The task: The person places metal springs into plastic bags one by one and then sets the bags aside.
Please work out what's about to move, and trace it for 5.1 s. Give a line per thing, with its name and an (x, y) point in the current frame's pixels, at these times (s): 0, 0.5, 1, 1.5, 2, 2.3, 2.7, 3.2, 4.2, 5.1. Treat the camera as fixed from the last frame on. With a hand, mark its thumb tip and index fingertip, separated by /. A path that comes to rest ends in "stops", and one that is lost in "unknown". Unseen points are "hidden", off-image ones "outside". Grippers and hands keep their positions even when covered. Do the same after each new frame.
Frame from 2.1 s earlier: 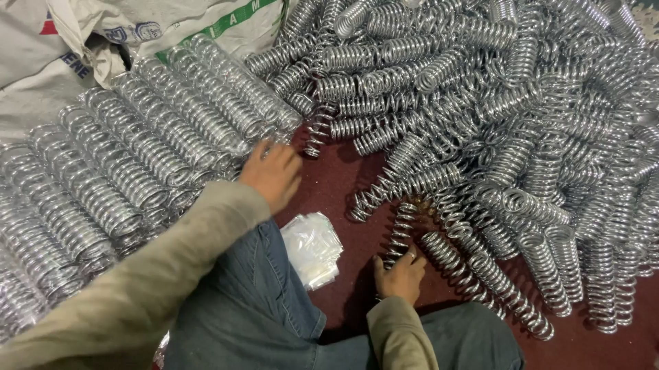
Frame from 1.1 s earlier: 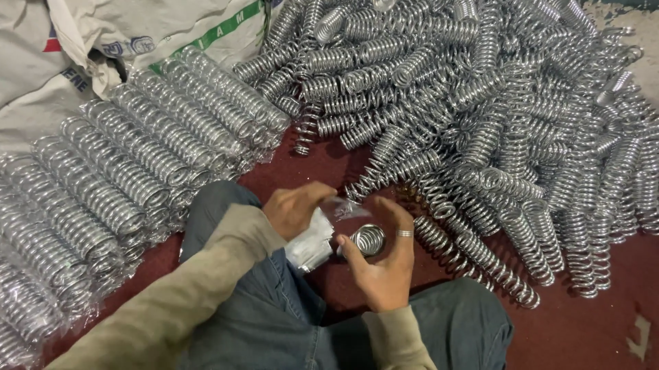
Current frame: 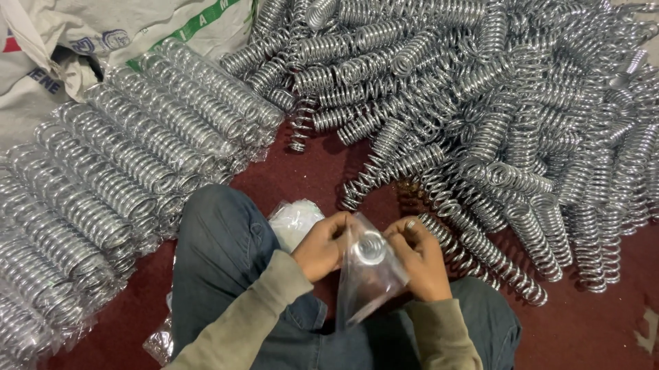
chrome coil spring: (364, 250) (367, 247) (384, 229) (370, 290) (377, 284) (256, 258) outside (17, 245) stops
clear plastic bag: (366, 272) (360, 257) (390, 222) (367, 291) (377, 284) (258, 255) outside (17, 245) stops
chrome coil spring: (449, 203) (449, 203) (449, 203) (449, 203) (449, 203) (449, 203) (449, 203) (435, 194) (365, 256) (365, 256)
clear plastic bag: hidden hidden hidden hidden hidden hidden hidden hidden (342, 218) (357, 319)
left hand: (364, 234)/(358, 239) (344, 241)/(342, 241) (360, 270)/(358, 240) (383, 287)/(395, 263) (368, 328)/(348, 277) (280, 278)/(275, 248) (43, 234)/outside (265, 213)/(266, 207) (341, 208)/(340, 186) (358, 249)/(359, 255)
right hand: (392, 234)/(386, 237) (365, 257)/(368, 244) (356, 278)/(363, 254) (366, 287)/(356, 278) (401, 288)/(385, 265) (288, 345)/(294, 291) (383, 284)/(388, 255) (421, 201)/(426, 189) (347, 224)/(368, 192) (394, 260)/(389, 262)

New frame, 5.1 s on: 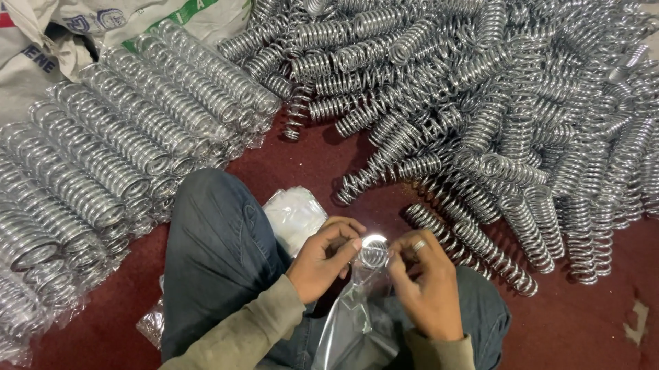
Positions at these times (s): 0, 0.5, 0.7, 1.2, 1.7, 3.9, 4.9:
chrome coil spring: (369, 253) (372, 246) (374, 251) (384, 267) (378, 264) (22, 178) (58, 198)
clear plastic bag: (355, 313) (365, 297) (368, 301) (426, 282) (400, 261) (10, 178) (58, 198)
chrome coil spring: (495, 258) (495, 258) (495, 258) (495, 258) (495, 258) (495, 258) (369, 233)
left hand: (358, 243)/(358, 249) (354, 230)/(358, 240) (354, 230)/(356, 243) (349, 242)/(348, 248) (336, 265)/(348, 239) (131, 227)/(105, 202) (283, 190)/(285, 176)
right hand: (395, 255)/(389, 257) (370, 246)/(375, 237) (371, 256)/(377, 245) (409, 260)/(415, 245) (419, 267)/(408, 261) (525, 265)/(526, 260) (369, 240)/(391, 242)

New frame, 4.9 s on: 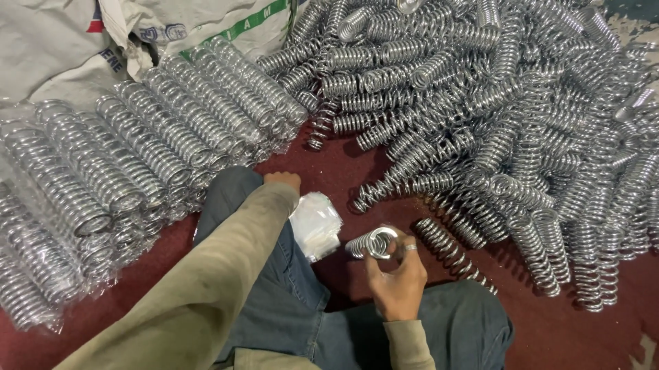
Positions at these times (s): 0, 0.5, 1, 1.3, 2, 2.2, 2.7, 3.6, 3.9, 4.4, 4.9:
chrome coil spring: (371, 245) (383, 249) (383, 249) (383, 249) (384, 258) (383, 259) (387, 258) (393, 268) (386, 265) (395, 265) (385, 266)
clear plastic bag: hidden (346, 241) (367, 332) (355, 314) (385, 287) (374, 286) (417, 264) (419, 264) (409, 265) (413, 256) (414, 263)
left hand: (291, 201)/(294, 188) (369, 232)/(360, 221) (372, 314)/(368, 314) (365, 263)/(365, 277) (364, 247)/(359, 253) (359, 241)/(355, 250) (359, 243)/(354, 252) (385, 291)/(385, 257) (375, 288)/(372, 254) (413, 281)/(413, 249) (408, 291)/(387, 245)
right hand: (370, 252)/(390, 255) (362, 251)/(394, 214) (409, 314)/(410, 317) (392, 300)/(389, 304) (372, 272)/(381, 268) (382, 276)/(391, 266) (427, 254)/(422, 249) (454, 255)/(449, 262) (441, 249)/(435, 252) (436, 244)/(433, 242) (450, 252)/(444, 250)

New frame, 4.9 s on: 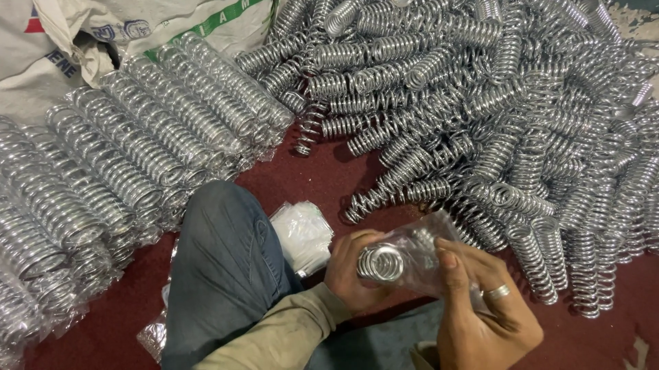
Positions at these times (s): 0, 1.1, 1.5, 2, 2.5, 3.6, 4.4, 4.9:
chrome coil spring: (381, 263) (381, 263) (380, 264) (383, 262) (384, 259) (373, 305) (321, 281) (73, 155)
clear plastic bag: (410, 257) (391, 259) (385, 259) (391, 254) (388, 257) (374, 307) (320, 281) (72, 155)
left hand: (404, 284)/(382, 237) (383, 267)/(377, 250) (383, 264)/(374, 256) (389, 267)/(388, 246) (379, 277)/(372, 252) (375, 328)/(385, 277) (343, 306)/(348, 264) (154, 216)/(140, 182)
right hand: (448, 247)/(443, 245) (416, 256)/(416, 258) (410, 260)/(409, 258) (424, 274)/(426, 275) (424, 281)/(432, 268) (391, 295)/(386, 284) (339, 310)/(359, 271) (428, 267)/(455, 243)

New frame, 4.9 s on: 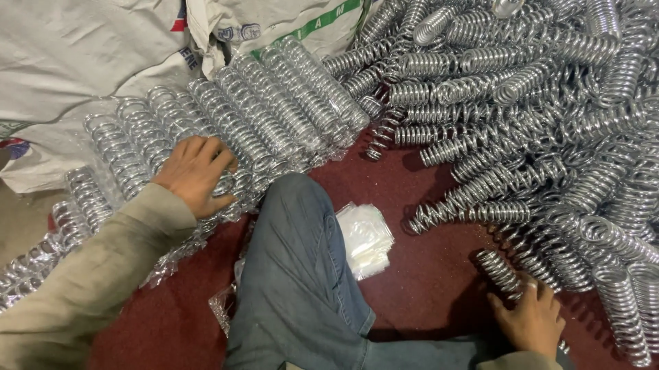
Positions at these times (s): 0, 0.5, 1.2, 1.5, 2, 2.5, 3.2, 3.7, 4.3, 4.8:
chrome coil spring: (191, 139) (216, 139) stops
clear plastic bag: (191, 139) (216, 139) stops
chrome coil spring: (518, 295) (457, 282) (446, 261) (464, 268) (464, 268) (464, 268) (464, 268) (446, 263) (437, 273) (434, 274)
clear plastic bag: hidden hidden hidden (433, 192) (427, 317) (442, 361) (428, 317) (434, 285) (425, 292) (425, 284)
left hand: (236, 200)/(229, 168) (335, 211)/(334, 203) (356, 188)/(353, 184) (417, 187)/(424, 168) (423, 297)/(429, 255) (434, 340)/(432, 351) (436, 265)/(437, 272) (406, 255)/(405, 262) (398, 273)/(398, 268) (395, 268)/(401, 279)
right hand: (488, 295)/(522, 275) (470, 303)/(466, 262) (437, 267)/(448, 240) (433, 263)/(472, 225) (449, 295)/(446, 297) (474, 331)/(476, 332) (471, 285)/(469, 292) (451, 271)/(446, 254) (436, 278)/(436, 267) (429, 281)/(432, 276)

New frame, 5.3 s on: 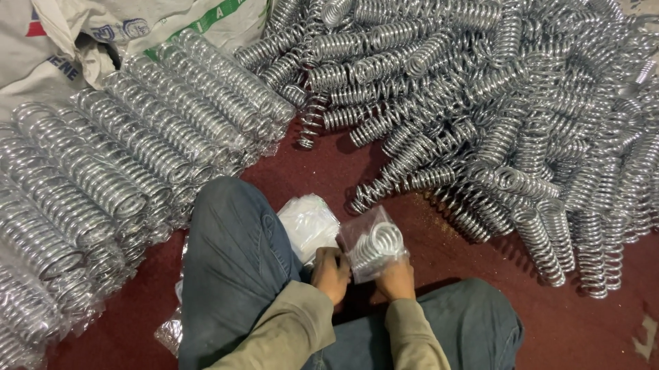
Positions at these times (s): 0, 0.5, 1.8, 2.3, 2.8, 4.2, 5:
chrome coil spring: (376, 245) (371, 256) (393, 247) (385, 298) (390, 326) (102, 140) (102, 140)
clear plastic bag: (374, 245) (368, 254) (394, 244) (383, 297) (389, 325) (102, 140) (102, 140)
chrome coil spring: (417, 180) (417, 180) (417, 180) (417, 180) (417, 180) (390, 207) (373, 236)
chrome coil spring: hidden hidden hidden hidden hidden (430, 202) (412, 217)
left hand: (343, 255)/(344, 257) (347, 272)/(339, 266) (388, 282)/(374, 252) (400, 311)/(412, 282) (404, 341)/(416, 302) (254, 224)/(254, 220) (281, 213)/(291, 203)
right hand: (379, 285)/(384, 264) (375, 262)/(377, 250) (358, 301)/(398, 262) (394, 298)/(394, 291) (407, 333)/(402, 288) (404, 215)/(399, 195) (374, 258)/(389, 239)

